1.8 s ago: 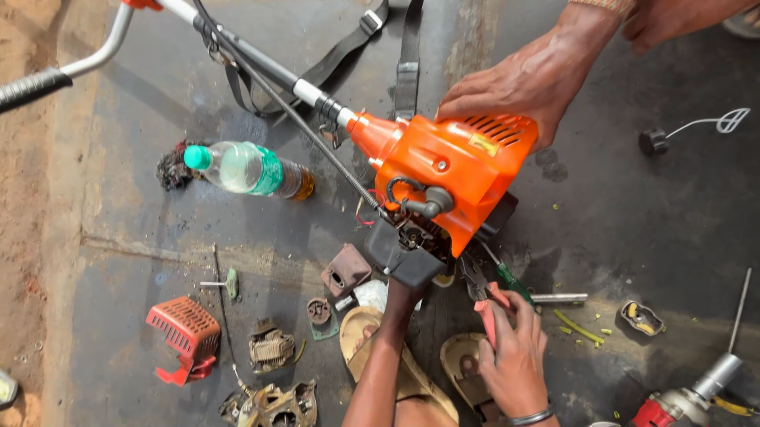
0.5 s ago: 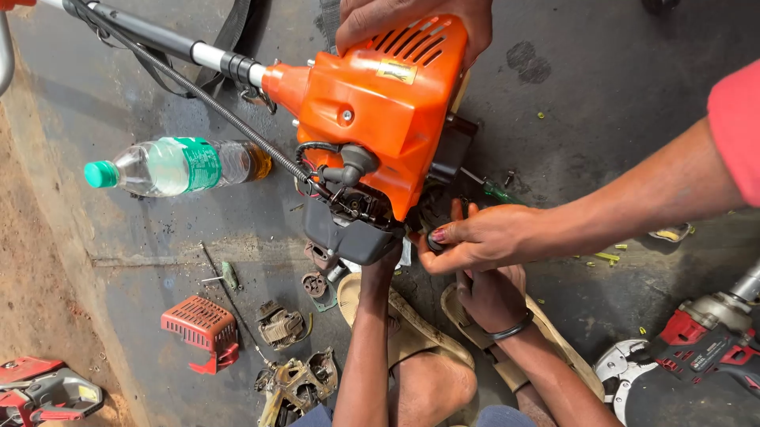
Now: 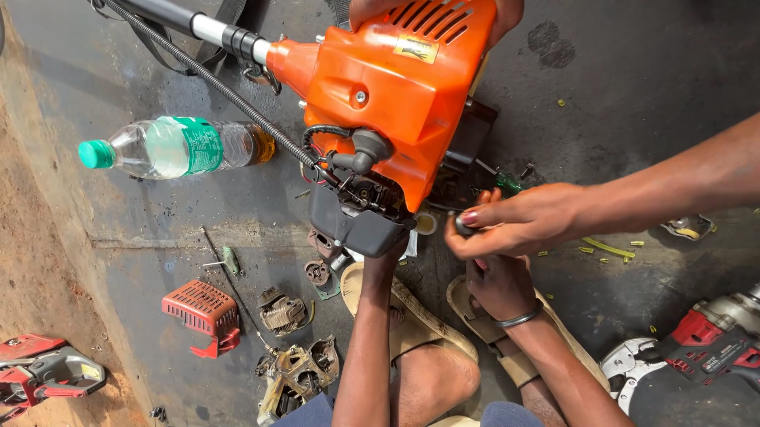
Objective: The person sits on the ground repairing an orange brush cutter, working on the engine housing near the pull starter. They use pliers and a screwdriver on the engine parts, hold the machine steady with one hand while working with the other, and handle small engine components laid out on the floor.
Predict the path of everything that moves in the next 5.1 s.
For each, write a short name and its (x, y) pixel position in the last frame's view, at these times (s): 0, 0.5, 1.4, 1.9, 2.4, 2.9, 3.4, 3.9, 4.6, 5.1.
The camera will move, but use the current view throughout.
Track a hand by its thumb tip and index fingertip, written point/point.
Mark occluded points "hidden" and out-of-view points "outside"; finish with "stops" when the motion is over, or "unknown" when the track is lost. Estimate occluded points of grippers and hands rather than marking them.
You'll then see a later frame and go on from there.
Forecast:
orange brush cutter: (362, 98) (376, 99) (414, 151) (411, 147) (418, 152) (415, 165) (413, 166) (407, 172) (386, 134) (350, 94)
red-handled pliers: hidden (483, 251) (477, 243) (475, 240) (482, 238) (483, 236) (481, 237) (473, 237) (548, 212) (545, 209)
left hand: (408, 218)/(407, 212) (410, 213)/(411, 208) (415, 218)/(420, 213) (418, 219)/(421, 209) (422, 218)/(412, 200) (422, 219)/(408, 198) (417, 215)/(416, 204) (414, 214)/(416, 205) (400, 209)/(397, 200) (390, 218)/(392, 216)
right hand: (469, 254)/(468, 229) (473, 268)/(469, 238) (463, 263)/(454, 242) (452, 269)/(442, 249) (457, 269)/(448, 255) (460, 268)/(450, 259) (460, 265)/(452, 262) (431, 268)/(450, 277) (506, 248)/(546, 216) (403, 201)/(406, 191)

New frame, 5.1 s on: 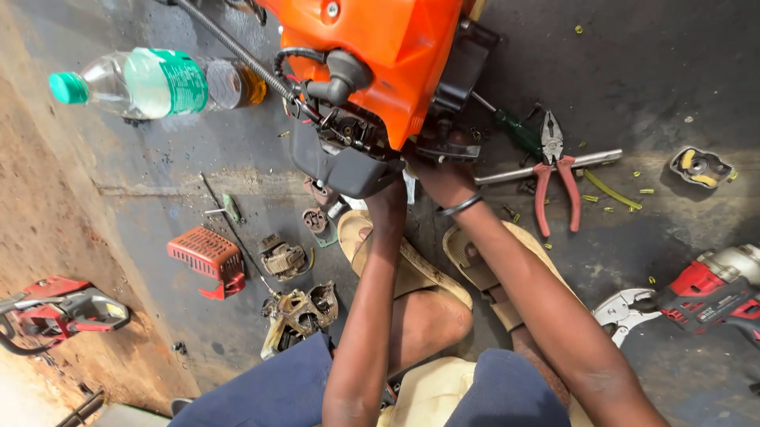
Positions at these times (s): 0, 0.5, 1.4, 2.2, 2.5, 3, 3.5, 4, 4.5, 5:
orange brush cutter: (350, 30) (343, 22) outside outside outside outside outside outside outside outside
left hand: (394, 170)/(396, 167) (320, 206)/(318, 194) outside (468, 1)/outside outside (464, 7)/outside (469, 2)/outside (467, 2)/outside (470, 2)/outside (465, 2)/outside
right hand: (404, 152)/(409, 141) (414, 147)/(415, 125) (418, 134)/(417, 117) (409, 128)/(431, 100) (409, 131)/(431, 100) (414, 129)/(428, 105) (411, 133)/(431, 109) (413, 145)/(418, 120) (413, 139)/(425, 114) (420, 147)/(412, 130)

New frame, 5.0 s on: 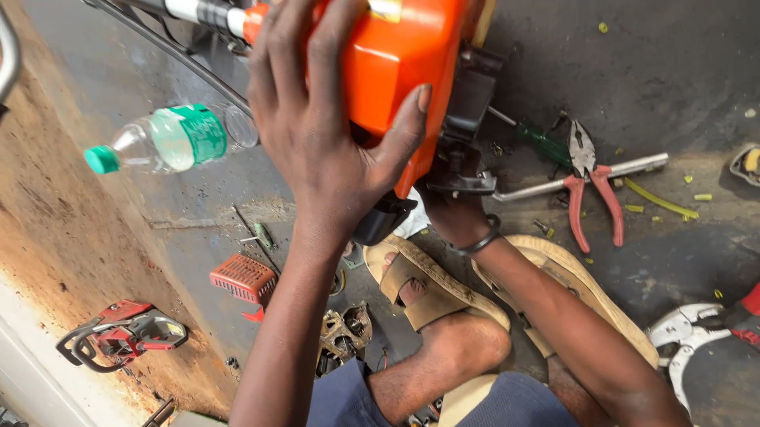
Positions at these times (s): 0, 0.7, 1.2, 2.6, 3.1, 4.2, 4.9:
orange brush cutter: (356, 65) (360, 70) (353, 66) (361, 69) (356, 74) (340, 88) (340, 89)
left hand: (416, 94)/(349, 18) (419, 95)/(352, 24) (411, 92)/(338, 26) (415, 103)/(349, 32) (412, 102)/(340, 35) (405, 114)/(335, 37) (399, 118)/(320, 42)
right hand: (422, 184)/(412, 169) (413, 181)/(418, 161) (428, 187)/(420, 172) (429, 183)/(424, 163) (428, 186)/(423, 174) (410, 187)/(421, 159) (412, 184)/(424, 158)

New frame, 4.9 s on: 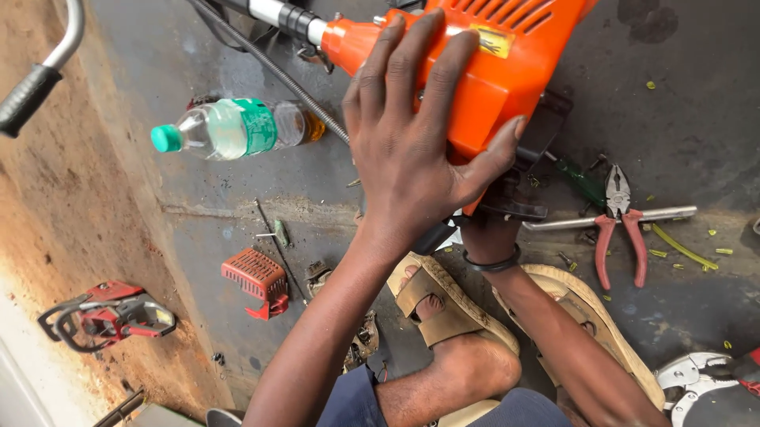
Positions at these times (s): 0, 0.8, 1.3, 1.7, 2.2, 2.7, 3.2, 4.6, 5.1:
orange brush cutter: (427, 89) (425, 83) (417, 86) (416, 87) (416, 87) (418, 89) (422, 86) (429, 95) (408, 121)
left hand: (510, 121)/(460, 38) (504, 119)/(460, 35) (500, 114)/(460, 34) (499, 114)/(458, 35) (500, 120)/(461, 39) (504, 119)/(458, 47) (504, 115)/(462, 36) (511, 121)/(470, 43) (344, 246)/(396, 201)
right hand: (460, 194)/(477, 170) (474, 192)/(481, 176) (472, 191)/(488, 165) (466, 199)/(479, 173) (464, 210)/(471, 185) (466, 207)/(478, 187) (463, 200)/(480, 178) (469, 202)/(476, 189) (545, 358)/(548, 322)

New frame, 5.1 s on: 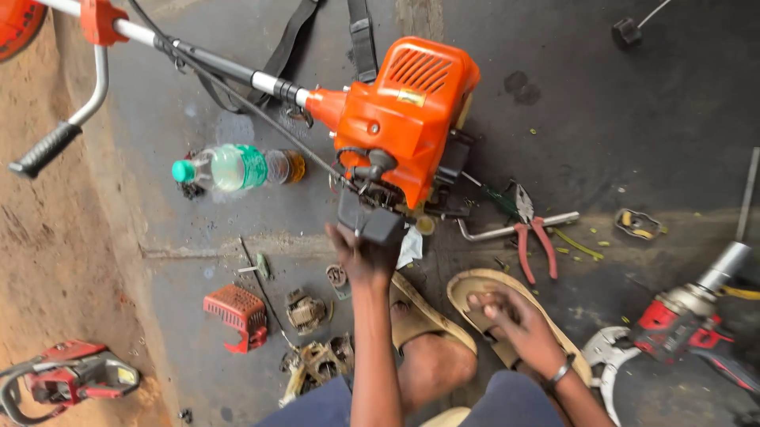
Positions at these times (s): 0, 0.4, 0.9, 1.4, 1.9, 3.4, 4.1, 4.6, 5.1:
orange brush cutter: (374, 128) (381, 134) (373, 155) (373, 145) (372, 139) (417, 81) stops
left hand: (329, 225)/(366, 195) (347, 228)/(371, 202) (335, 249)/(363, 216) (332, 244)/(360, 209) (333, 240)/(362, 207) (369, 254)/(362, 251) (454, 275)/(450, 266) (336, 391)/(340, 361) (369, 390)/(373, 362)
right hand: (489, 309)/(489, 284) (486, 335)/(483, 317) (494, 339)/(489, 321) (491, 332)/(487, 315) (489, 322)/(485, 309) (502, 294)/(497, 283) (576, 287)/(570, 281) (638, 348)/(648, 318) (642, 257)/(649, 237)

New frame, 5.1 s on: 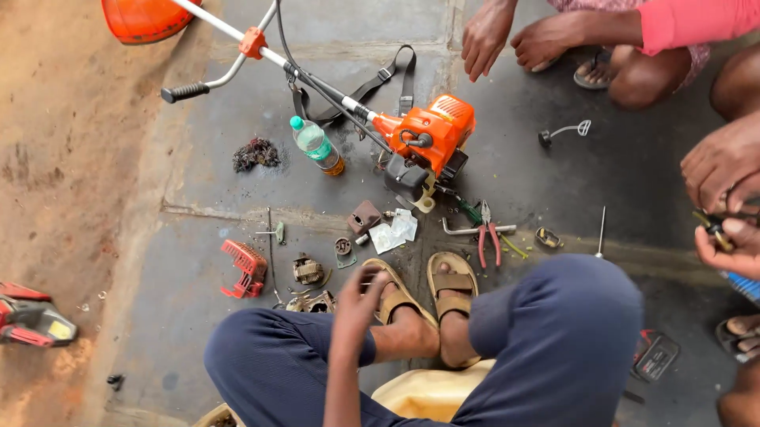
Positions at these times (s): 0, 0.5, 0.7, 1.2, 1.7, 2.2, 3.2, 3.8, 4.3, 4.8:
black fuel cap with white tether: (545, 139) (545, 139) (538, 127) (469, 213) (434, 235) (434, 225) (451, 190) (450, 178) (453, 168) hidden
left hand: (380, 273)/(379, 269) (475, 293)/(465, 285) (462, 282)/(457, 277) (460, 244)/(462, 240) (416, 253)/(420, 253) (420, 247)/(423, 247) (440, 228)/(444, 233) (446, 217)/(442, 217) (453, 216)/(450, 203) (446, 212)/(446, 206)
right hand: (534, 293)/(539, 284) (534, 173)/(558, 151) (526, 171)/(543, 149) (478, 264)/(475, 251) (447, 215)/(450, 214) (436, 242)/(437, 243) (456, 208)/(453, 209) (453, 206)/(462, 202) (451, 207)/(461, 207) (459, 210)/(463, 210)

